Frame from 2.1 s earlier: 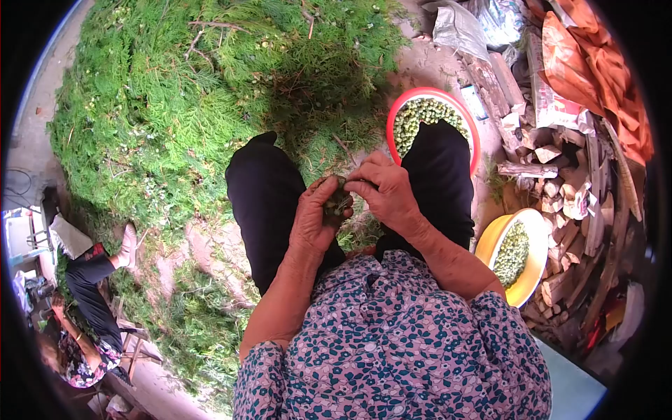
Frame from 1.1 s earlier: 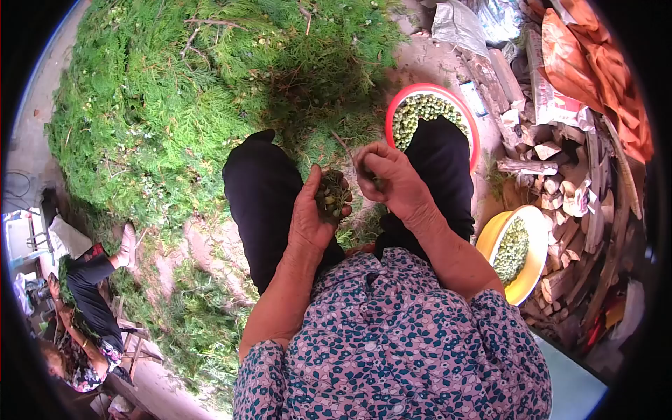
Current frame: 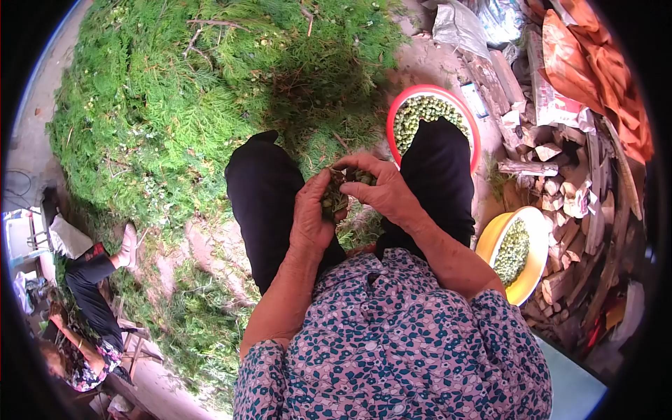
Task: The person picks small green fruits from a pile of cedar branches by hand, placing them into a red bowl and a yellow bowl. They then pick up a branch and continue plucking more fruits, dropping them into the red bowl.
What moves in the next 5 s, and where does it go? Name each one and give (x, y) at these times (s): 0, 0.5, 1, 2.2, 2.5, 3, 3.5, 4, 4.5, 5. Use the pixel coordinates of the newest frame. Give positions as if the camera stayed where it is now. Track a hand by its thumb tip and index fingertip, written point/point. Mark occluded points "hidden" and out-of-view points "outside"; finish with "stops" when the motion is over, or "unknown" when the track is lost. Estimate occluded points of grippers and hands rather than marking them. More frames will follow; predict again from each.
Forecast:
left hand: (322, 170)/(334, 175) (328, 173)/(332, 177) (307, 167)/(326, 178) (301, 167)/(337, 164) (304, 164)/(341, 157) (303, 165)/(340, 156) (305, 166)/(338, 156) (307, 164)/(340, 156) (305, 166)/(337, 157) (340, 178)/(350, 172)
right hand: (346, 183)/(341, 171) (346, 180)/(341, 171) (420, 122)/(412, 118) (329, 190)/(326, 178) (367, 159)/(359, 145) (355, 179)/(353, 163) (345, 178)/(346, 168) (359, 161)/(353, 160) (354, 180)/(348, 167) (367, 152)/(358, 157)

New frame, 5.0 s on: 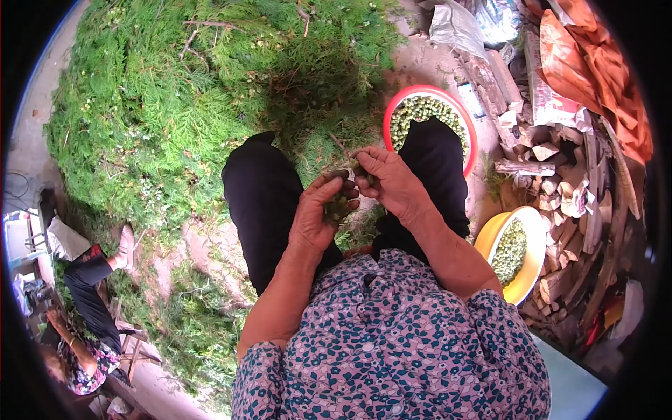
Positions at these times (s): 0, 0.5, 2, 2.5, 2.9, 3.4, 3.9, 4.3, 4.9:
handful of small green cedar fruits and sprigs: (336, 206) (331, 195) (327, 189) (326, 189) (321, 186) (320, 185) (323, 186) (320, 186) (319, 182)
left hand: (336, 179)/(346, 173) (301, 167)/(338, 161) (291, 170)/(324, 157) (294, 168)/(326, 157) (288, 167)/(321, 154) (288, 166)/(319, 152) (294, 167)/(327, 155) (291, 167)/(324, 152) (288, 167)/(323, 152)
right hand: (363, 153)/(354, 158) (345, 183)/(344, 179) (351, 183)/(346, 179) (347, 183)/(344, 170) (357, 185)/(349, 176) (352, 181)/(347, 174) (342, 181)/(336, 169) (340, 197)/(333, 184) (338, 201)/(333, 190)

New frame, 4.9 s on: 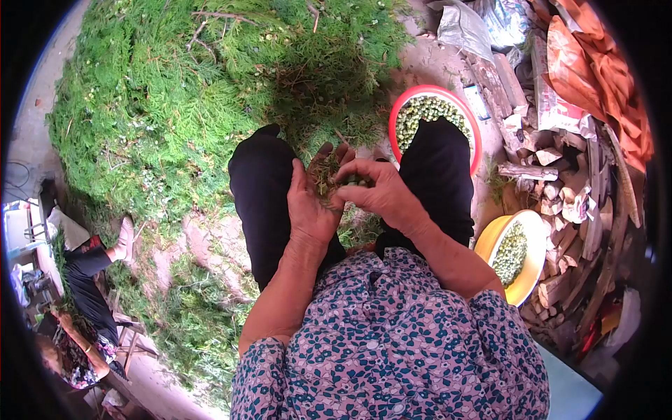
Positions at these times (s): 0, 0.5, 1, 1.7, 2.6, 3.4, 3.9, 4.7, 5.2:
handful of small green cedar fruits and sprigs: (327, 177) (327, 178) hidden hidden (340, 179) (330, 176) (340, 188) hidden hidden
right hand: (345, 196)/(341, 186) (337, 194)/(338, 176) (459, 118)/(458, 108) (494, 130)/(494, 130) (361, 176)/(358, 168) (342, 189)/(343, 177) (357, 171)/(350, 170) (459, 120)/(462, 111) (377, 186)/(374, 187)

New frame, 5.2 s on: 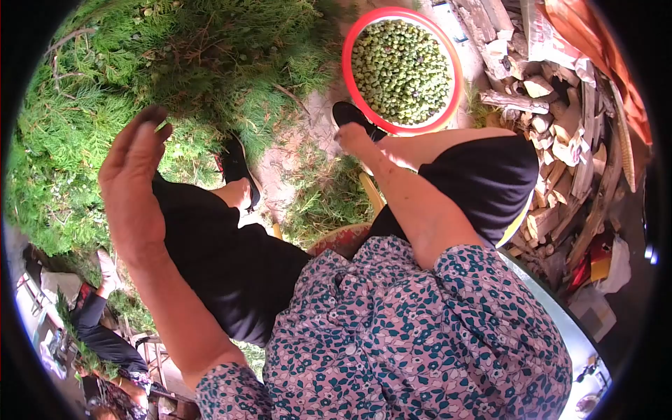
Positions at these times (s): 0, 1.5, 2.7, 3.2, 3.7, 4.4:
left hand: (155, 121)/(160, 105) (65, 205)/(76, 182) (63, 187)/(60, 179) (53, 199)/(55, 188) (53, 215)/(57, 201) (30, 174)/(31, 160)
right hand: (339, 139)/(335, 140) (336, 0)/outside (168, 25)/(165, 28) (89, 9)/(110, 16) unknown

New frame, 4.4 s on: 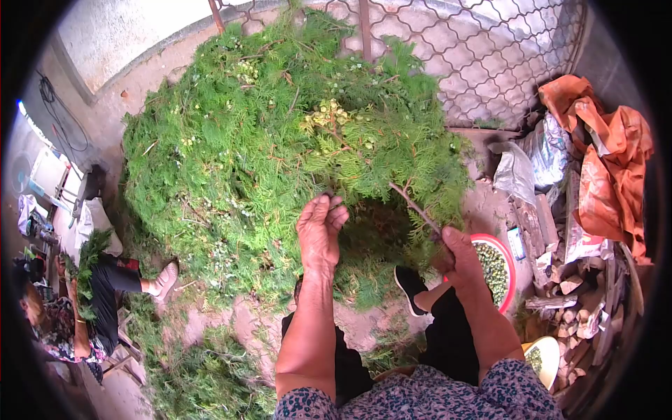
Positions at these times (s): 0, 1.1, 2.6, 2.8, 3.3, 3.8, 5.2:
cedar branch with yellow-green fruits: (368, 163) (328, 199) (327, 195) (325, 191) (353, 189) (362, 190) (351, 195)
left hand: (323, 199)/(326, 194) (322, 214)/(313, 205) (344, 218)/(337, 214) (343, 215)/(337, 212) (349, 211)/(348, 208) (356, 217)/(360, 215) (362, 215)/(356, 211)
right hand: (448, 228)/(435, 238) (405, 191)/(402, 185) (374, 198)/(373, 186) (372, 203)/(369, 195) (357, 205)/(353, 195) (359, 209)/(357, 205) (361, 210)/(361, 200)

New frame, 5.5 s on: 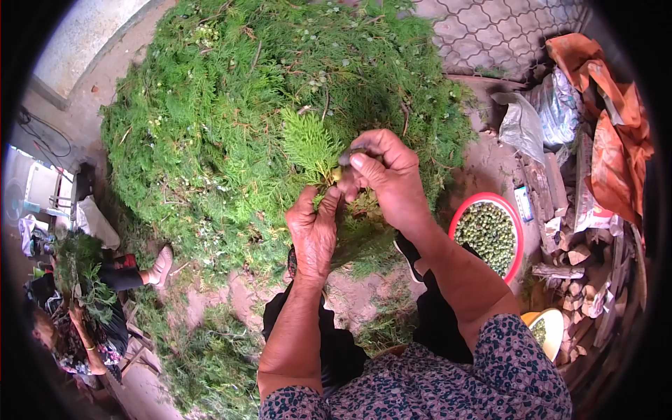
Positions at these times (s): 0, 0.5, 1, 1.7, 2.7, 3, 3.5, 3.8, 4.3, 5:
cedar branch with yellow-green fruits: (326, 176) (333, 181) (334, 188) (325, 183) (323, 186) (326, 184) (324, 183) (318, 181) (341, 185) (394, 230)
left hand: (340, 191)/(336, 189) (342, 194)/(342, 191) (320, 185)/(311, 185) (336, 189)/(333, 183) (329, 190)/(326, 181) (338, 188)/(338, 184) (330, 183)/(328, 180) (328, 179)/(325, 177) (345, 185)/(343, 183) (372, 217)/(377, 219)
right hand: (355, 156)/(354, 148) (345, 184)/(347, 173) (372, 152)/(367, 149) (345, 176)/(342, 180) (341, 184)/(337, 179) (343, 186)/(341, 182) (358, 163)/(349, 160) (342, 202)/(344, 180) (365, 179)/(360, 183) (513, 225)/(515, 214)

